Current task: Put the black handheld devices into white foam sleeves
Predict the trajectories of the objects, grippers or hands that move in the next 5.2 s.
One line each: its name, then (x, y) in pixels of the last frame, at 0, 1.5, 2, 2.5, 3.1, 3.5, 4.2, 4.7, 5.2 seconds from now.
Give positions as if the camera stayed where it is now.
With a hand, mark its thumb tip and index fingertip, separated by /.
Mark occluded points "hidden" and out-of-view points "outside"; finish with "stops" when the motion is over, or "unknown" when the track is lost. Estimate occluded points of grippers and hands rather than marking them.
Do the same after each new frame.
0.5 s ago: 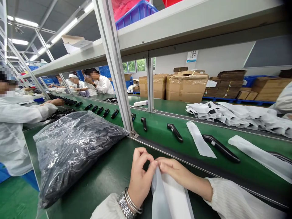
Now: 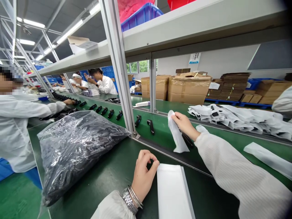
white foam sleeve: (177, 133) outside stops
black handheld device: (138, 120) (138, 120) (138, 120) (138, 120) (169, 131) (177, 148) (165, 181) (157, 204) (171, 173)
white foam sleeve: (172, 192) (172, 192) (172, 192) (172, 192) (172, 192) (174, 191) (164, 194) (175, 205) (181, 203)
left hand: (156, 161)/(157, 163) (157, 170)/(157, 169) (157, 170)/(158, 169) (161, 174)/(160, 173) (160, 166)/(162, 171) (167, 176)/(166, 179) (157, 161)/(157, 165) (156, 158)/(156, 163) (159, 163)/(158, 171)

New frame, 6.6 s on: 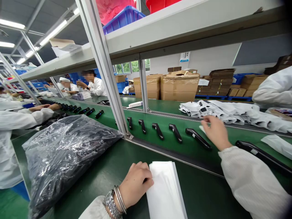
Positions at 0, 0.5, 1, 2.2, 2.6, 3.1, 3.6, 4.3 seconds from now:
black handheld device: (176, 133) (171, 128) (160, 148) hidden hidden hidden hidden hidden
white foam sleeve: (164, 190) (164, 190) (167, 192) (246, 143) stops
black handheld device: (142, 126) (142, 126) (142, 126) (166, 129) (163, 143) hidden hidden hidden
white foam sleeve: hidden hidden hidden (165, 187) (165, 189) (156, 190) (199, 139) (199, 139)
black handheld device: hidden hidden hidden (136, 123) (136, 123) (136, 123) (136, 123) (157, 135)
left hand: (151, 181)/(149, 187) (156, 172)/(157, 177) (158, 171)/(153, 175) (153, 166)/(153, 173) (156, 171)/(154, 173) (145, 158)/(146, 164) (157, 178)/(152, 171) (152, 166)/(152, 170)
right hand: (201, 121)/(200, 120) (174, 133)/(173, 126) (157, 154)/(162, 132) (166, 133)/(167, 127) (160, 146)/(166, 128) (151, 165)/(151, 172) (173, 128)/(171, 125) (157, 139)/(163, 125)

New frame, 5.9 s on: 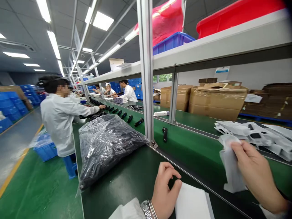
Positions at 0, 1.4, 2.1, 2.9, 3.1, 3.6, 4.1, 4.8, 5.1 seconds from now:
white foam sleeve: (232, 163) (251, 161) (251, 161) (251, 161) (251, 161) hidden hidden hidden hidden
left hand: (178, 182)/(181, 181) (183, 191)/(184, 186) (183, 192)/(185, 188) (179, 194)/(184, 190) (180, 192)/(185, 189) (180, 195)/(184, 190) stops
right hand: (232, 145)/(226, 144) (192, 167)/(204, 179) stops

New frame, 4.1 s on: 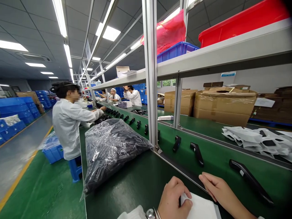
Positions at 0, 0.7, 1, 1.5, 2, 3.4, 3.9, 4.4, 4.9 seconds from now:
black handheld device: (197, 153) (197, 153) (197, 153) (197, 153) (241, 163) (208, 177) (222, 171) hidden hidden
white foam sleeve: (202, 207) (202, 207) (202, 207) (202, 207) (202, 207) outside outside outside outside
left hand: (187, 205)/(192, 200) (187, 205)/(192, 200) (187, 206)/(192, 201) (185, 202)/(190, 198) (183, 196)/(184, 201) (194, 204)/(190, 204) (197, 204)/(193, 205) (187, 186)/(187, 192) (188, 201)/(184, 194)
right hand: (199, 175)/(211, 190) (199, 174)/(211, 190) (199, 174)/(211, 190) (200, 173)/(212, 188) (239, 166)/(239, 159) (198, 171)/(205, 155) (209, 168)/(220, 153) (191, 196)/(186, 203) outside

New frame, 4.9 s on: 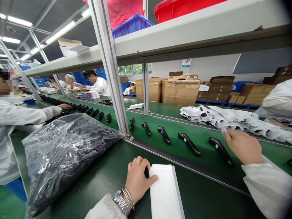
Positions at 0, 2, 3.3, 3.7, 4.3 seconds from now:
white foam sleeve: (164, 192) (164, 192) hidden (221, 159) (221, 159)
black handheld device: hidden (139, 133) (139, 133) (139, 133) (156, 130)
left hand: (153, 176)/(150, 172) (152, 173)/(150, 178) (149, 172)/(145, 170) (150, 175)/(149, 177) (148, 169)/(149, 177)

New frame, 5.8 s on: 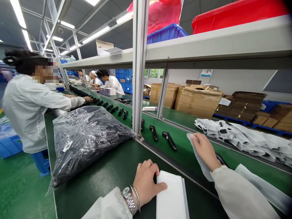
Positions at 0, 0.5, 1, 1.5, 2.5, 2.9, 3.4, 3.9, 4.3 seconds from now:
white foam sleeve: (201, 157) (217, 160) (217, 160) (217, 160) hidden hidden hidden hidden hidden
black handheld device: (154, 133) (158, 132) (174, 159) hidden hidden hidden hidden hidden hidden
white foam sleeve: (171, 196) (171, 196) (170, 195) (166, 195) (192, 153) stops
black handheld device: hidden hidden hidden (145, 129) (145, 129) (145, 129) (145, 129) (145, 129) (175, 139)
left hand: (163, 184)/(158, 178) (162, 177)/(159, 184) (164, 178)/(163, 179) (158, 167)/(159, 172) (160, 180)/(163, 177) (161, 182)/(163, 178) (160, 181)/(163, 179) (161, 182)/(157, 178) (161, 175)/(160, 183)
right hand: (191, 137)/(190, 138) (157, 136)/(156, 132) (172, 158)/(179, 141) (163, 175)/(167, 183) (172, 162)/(182, 168) (172, 163)/(182, 169) (172, 162)/(182, 172) (173, 160)/(183, 170) (173, 143)/(175, 137)

